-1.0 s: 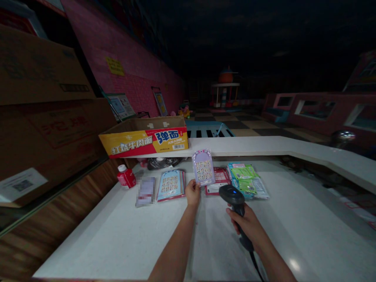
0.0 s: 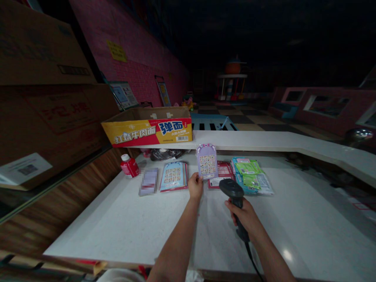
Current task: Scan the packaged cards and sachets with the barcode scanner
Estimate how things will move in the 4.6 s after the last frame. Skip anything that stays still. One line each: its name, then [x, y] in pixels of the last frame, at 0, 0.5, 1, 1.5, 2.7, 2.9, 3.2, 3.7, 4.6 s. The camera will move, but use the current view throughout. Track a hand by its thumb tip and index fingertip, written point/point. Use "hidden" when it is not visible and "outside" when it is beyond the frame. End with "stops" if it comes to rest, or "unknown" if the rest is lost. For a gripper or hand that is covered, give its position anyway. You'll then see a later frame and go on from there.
black barcode scanner: [236, 199] [243, 202] [245, 203] [241, 203] [257, 203] [257, 204] [255, 204] [252, 202] [241, 197]
purple packaged card: [207, 162] [207, 162] [190, 161] [174, 177] stops
red packaged card: [222, 174] [222, 174] [222, 174] [222, 174] [222, 174] [222, 174] [221, 173] [216, 167] [210, 162]
left hand: [202, 177]/[203, 177] [202, 177]/[203, 177] [185, 180]/[184, 177] [163, 187]/[160, 180] [215, 183]/[206, 178] [215, 185]/[205, 178] [213, 182]/[207, 180] [207, 181]/[204, 182] [199, 176]/[202, 176]
right hand: [224, 200]/[229, 203] [231, 203]/[234, 204] [234, 205]/[236, 206] [230, 204]/[232, 205] [245, 202]/[246, 204] [245, 203]/[246, 205] [243, 204]/[245, 205] [240, 202]/[242, 203] [231, 198]/[234, 201]

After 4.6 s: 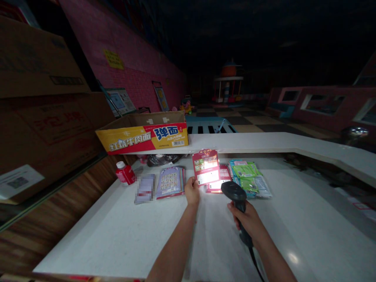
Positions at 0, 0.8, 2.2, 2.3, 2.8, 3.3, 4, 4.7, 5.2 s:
black barcode scanner: [239, 202] [243, 204] [241, 206] [240, 206] [248, 208] [259, 210] [255, 208] [240, 207] [240, 205]
red packaged card: [206, 167] [206, 167] [171, 182] stops
red packaged card: [222, 179] [222, 179] [222, 179] [222, 179] [222, 179] [222, 179] [209, 176] [203, 169] [204, 169]
left hand: [197, 181]/[199, 181] [197, 182]/[199, 180] [157, 193]/[156, 188] [166, 193]/[166, 186] [180, 192]/[180, 185] [216, 186]/[204, 183] [199, 182]/[198, 183] stops
right hand: [228, 204]/[231, 206] [231, 204]/[234, 206] [229, 208]/[232, 209] [228, 208]/[231, 210] [235, 208]/[238, 209] [245, 207]/[247, 210] [242, 206]/[244, 209] [228, 208]/[232, 207] [228, 206]/[231, 208]

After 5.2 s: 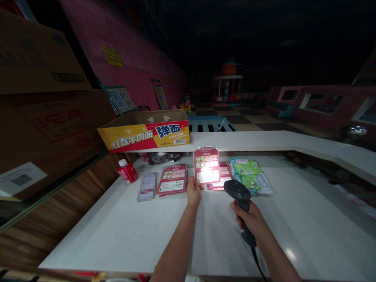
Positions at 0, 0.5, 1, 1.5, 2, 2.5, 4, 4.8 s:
black barcode scanner: [242, 201] [242, 202] [247, 203] [249, 205] [246, 205] [243, 204] [255, 206] [257, 204]
red packaged card: [207, 166] [207, 166] [208, 166] [180, 171] [173, 179] stops
left hand: [199, 179]/[198, 181] [200, 178]/[198, 181] [200, 179]/[200, 181] [168, 184]/[168, 181] [162, 190]/[163, 181] [182, 192]/[185, 187] [213, 184]/[206, 183] [211, 181]/[207, 182]
right hand: [230, 202]/[234, 205] [229, 202]/[233, 206] [234, 204]/[237, 206] [236, 205]/[239, 206] [233, 205]/[237, 207] [230, 205]/[234, 206] [243, 205]/[245, 207] [244, 203]/[247, 205]

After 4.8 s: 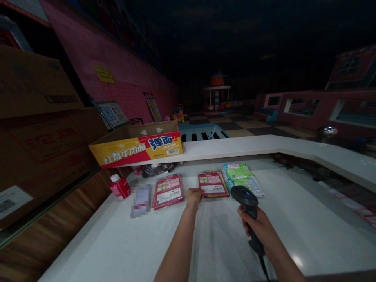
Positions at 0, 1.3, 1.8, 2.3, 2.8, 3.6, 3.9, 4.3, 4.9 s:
black barcode scanner: [249, 208] [238, 204] [235, 203] [228, 196] [242, 198] [248, 200] [248, 200] [247, 199] [242, 198]
red packaged card: [211, 184] [203, 172] [202, 172] [202, 172] [202, 173] [168, 188] stops
left hand: [206, 189]/[202, 191] [197, 186]/[195, 186] [197, 186]/[195, 186] [198, 185]/[196, 185] [198, 185]/[196, 185] [159, 198]/[160, 196] [155, 204]/[154, 197] [175, 202]/[175, 198] [213, 190]/[206, 186]
right hand: [237, 208]/[240, 210] [227, 205]/[231, 209] [224, 204]/[228, 207] [218, 197]/[222, 200] [237, 195]/[235, 197] [243, 197]/[241, 199] [243, 198]/[240, 199] [242, 196]/[238, 197] [237, 197]/[235, 196]

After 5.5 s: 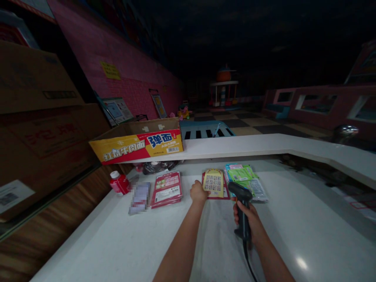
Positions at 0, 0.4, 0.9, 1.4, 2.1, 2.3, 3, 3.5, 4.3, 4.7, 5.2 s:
black barcode scanner: [243, 203] [243, 202] [243, 203] [242, 205] [234, 209] [234, 209] [238, 207] [244, 207] [242, 208] [242, 207] [242, 204]
yellow packaged card: [213, 183] [213, 183] [211, 184] [202, 169] [201, 171] [201, 170] [202, 171] [193, 177] [167, 188] stops
left hand: [208, 193]/[201, 186] [200, 189]/[200, 188] [209, 192]/[203, 189] [199, 183]/[198, 182] [198, 185]/[197, 183] [198, 186]/[198, 185] [198, 184]/[198, 183] [191, 194]/[189, 192] [165, 205]/[165, 195] [180, 206]/[178, 192] [197, 197]/[199, 190]
right hand: [236, 200]/[234, 199] [237, 200]/[235, 199] [237, 201]/[235, 202] [237, 202]/[234, 200] [226, 212]/[227, 211] [226, 211]/[228, 210] [231, 207]/[230, 205] [241, 206]/[237, 207] [238, 206]/[235, 208] [238, 206]/[234, 206] [237, 203]/[235, 204]

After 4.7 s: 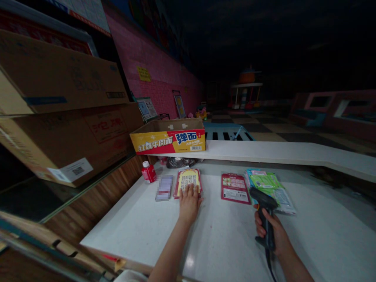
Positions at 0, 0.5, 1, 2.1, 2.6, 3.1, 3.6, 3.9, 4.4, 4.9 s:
red packaged card: [234, 188] [234, 188] [237, 184] [224, 170] [224, 172] [225, 172] [224, 172] [224, 172] [216, 179] [188, 178]
left hand: [200, 199]/[199, 187] [217, 193]/[219, 187] [228, 185]/[226, 189] [216, 183]/[217, 181] [215, 185]/[217, 182] [215, 185]/[217, 182] [215, 185]/[217, 183] [215, 185]/[217, 183] [201, 188]/[201, 184] [176, 185]/[176, 183]
right hand: [261, 209]/[256, 208] [260, 205]/[256, 206] [264, 203]/[257, 204] [259, 206]/[255, 205] [253, 207]/[251, 204] [252, 207]/[252, 209] [252, 208]/[252, 209] [260, 205]/[254, 204] [263, 206]/[256, 206] [263, 207]/[257, 207]

